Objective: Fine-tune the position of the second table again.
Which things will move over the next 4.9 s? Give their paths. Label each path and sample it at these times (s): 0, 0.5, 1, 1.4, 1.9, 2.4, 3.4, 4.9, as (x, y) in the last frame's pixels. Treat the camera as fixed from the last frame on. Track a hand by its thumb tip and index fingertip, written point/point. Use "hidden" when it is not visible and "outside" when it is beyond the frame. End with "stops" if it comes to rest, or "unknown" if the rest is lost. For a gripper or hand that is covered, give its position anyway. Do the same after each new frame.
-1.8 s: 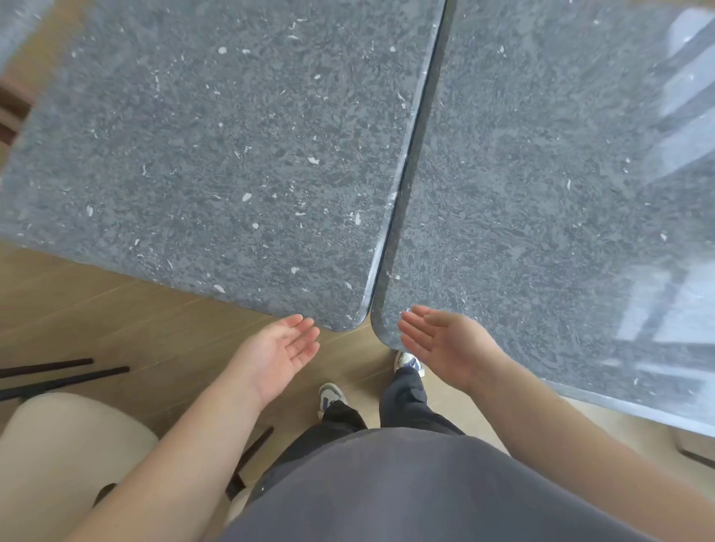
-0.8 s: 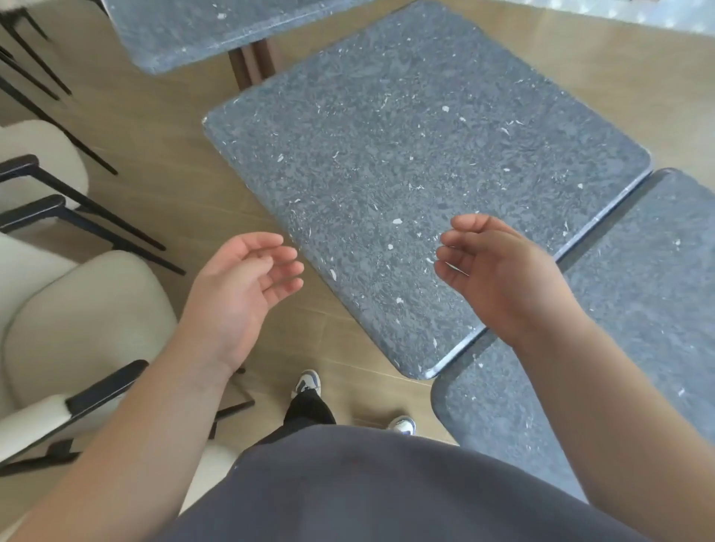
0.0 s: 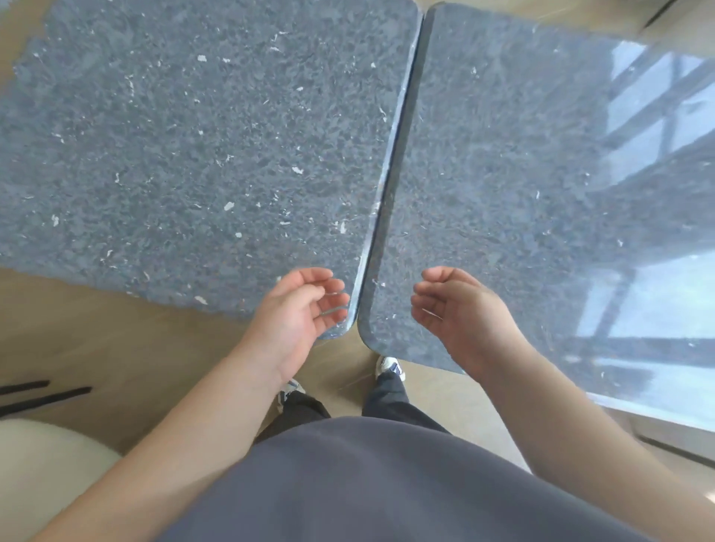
gray speckled square table: (547, 196) (540, 224) (539, 222) (536, 218) (529, 222) (524, 233) (479, 171) hidden
left hand: (320, 295)/(331, 281) (391, 326)/(394, 330) (390, 328)/(391, 331) (389, 330)/(390, 331) (390, 331)/(393, 335) (390, 331)/(394, 335) (206, 315)/(212, 299) outside
right hand: (424, 291)/(424, 278) (452, 343)/(435, 347) (455, 346)/(442, 350) (446, 343)/(438, 350) (468, 347)/(460, 361) (471, 350)/(447, 355) (301, 261)/(288, 261) outside

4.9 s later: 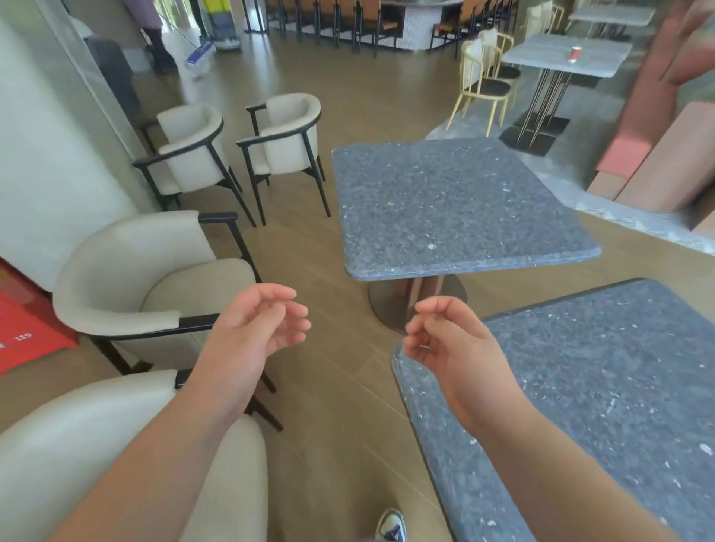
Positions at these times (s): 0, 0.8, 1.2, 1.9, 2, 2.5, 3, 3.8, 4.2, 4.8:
gray speckled square table: (449, 201) (449, 201) (449, 201) (425, 204) (422, 205) (419, 207) (429, 214) (435, 220) (436, 221) (444, 228)
left hand: (273, 307)/(295, 298) (285, 221)/(295, 218) (324, 230)/(331, 230) (358, 251)/(356, 259) (359, 250)/(357, 259) (361, 250)/(361, 262) (363, 250)/(364, 259) (385, 269)/(385, 274) (384, 270)/(385, 277) (411, 286)/(410, 293)
right hand: (424, 324)/(415, 312) (353, 239)/(349, 227) (374, 249)/(372, 241) (371, 261)/(370, 268) (372, 261)/(370, 272) (372, 264)/(372, 275) (371, 265)/(369, 273) (397, 286)/(394, 294) (398, 286)/(394, 295) (426, 302)/(422, 310)

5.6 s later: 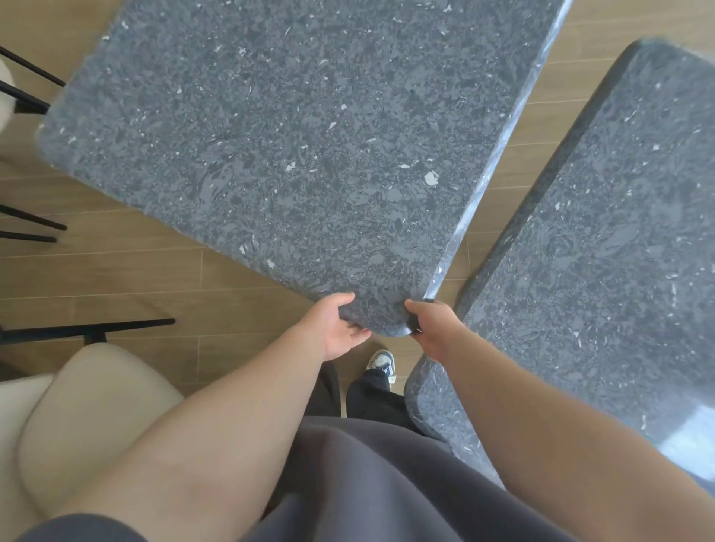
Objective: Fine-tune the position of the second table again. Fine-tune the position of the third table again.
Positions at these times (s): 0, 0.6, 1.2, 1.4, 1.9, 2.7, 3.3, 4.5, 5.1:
gray speckled square table: (318, 112) (401, 53) stops
left hand: (358, 299)/(362, 307) (192, 274)/(206, 269) outside outside outside outside outside outside outside
right hand: (404, 305)/(406, 303) (294, 274)/(302, 251) (2, 196)/outside outside outside outside outside outside outside

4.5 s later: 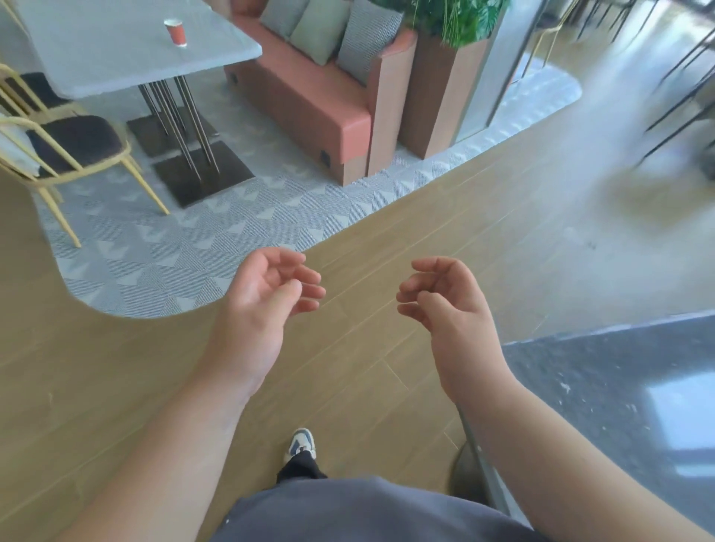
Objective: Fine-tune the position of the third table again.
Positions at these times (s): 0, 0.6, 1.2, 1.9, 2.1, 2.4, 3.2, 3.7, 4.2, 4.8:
gray speckled square table: (631, 430) (631, 430) (631, 430) (631, 430) (631, 430) (631, 430) (631, 430) (631, 430) (631, 430) (707, 491)
left hand: (295, 283)/(303, 263) (361, 133)/(372, 125) (492, 77)/(500, 72) (583, 61)/(596, 54) (625, 54)/(636, 55) (674, 74)/(686, 74) outside outside outside outside
right hand: (427, 305)/(412, 269) (455, 187)/(455, 158) (557, 121)/(560, 98) (622, 90)/(630, 76) (643, 102)/(655, 87) (702, 113)/(714, 108) outside outside outside outside/(699, 332)

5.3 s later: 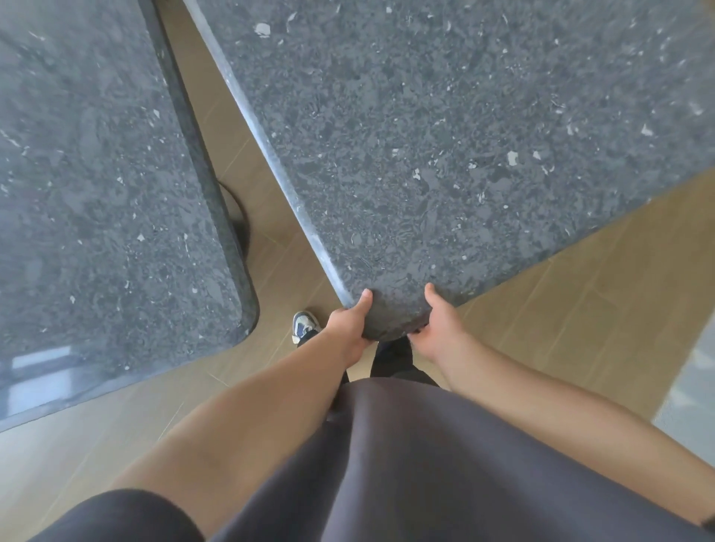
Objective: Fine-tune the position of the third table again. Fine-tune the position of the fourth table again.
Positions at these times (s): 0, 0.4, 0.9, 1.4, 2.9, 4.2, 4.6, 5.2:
gray speckled square table: (458, 106) (448, 116) (428, 111) (418, 110) (376, 66) stops
left hand: (371, 290)/(369, 304) (369, 291)/(372, 299) (330, 287)/(335, 298) (303, 284)/(309, 296) outside outside outside outside
right hand: (422, 282)/(408, 292) (422, 284)/(409, 295) (380, 282)/(367, 296) (355, 280)/(344, 296) outside outside outside outside

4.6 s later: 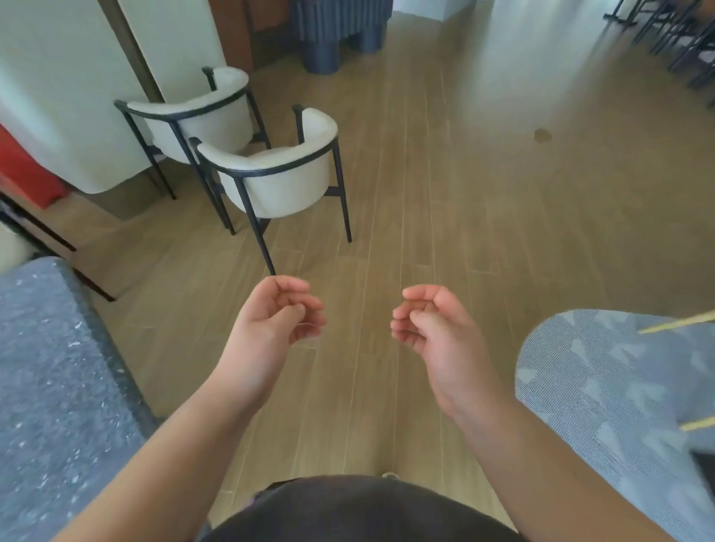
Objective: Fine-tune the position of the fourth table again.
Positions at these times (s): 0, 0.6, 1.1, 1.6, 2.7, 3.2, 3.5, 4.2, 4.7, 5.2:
left hand: (296, 312)/(308, 292) (179, 207)/(181, 189) outside outside outside outside outside outside unknown
right hand: (415, 320)/(400, 299) (279, 186)/(262, 171) (120, 45)/(103, 31) outside outside outside outside outside unknown

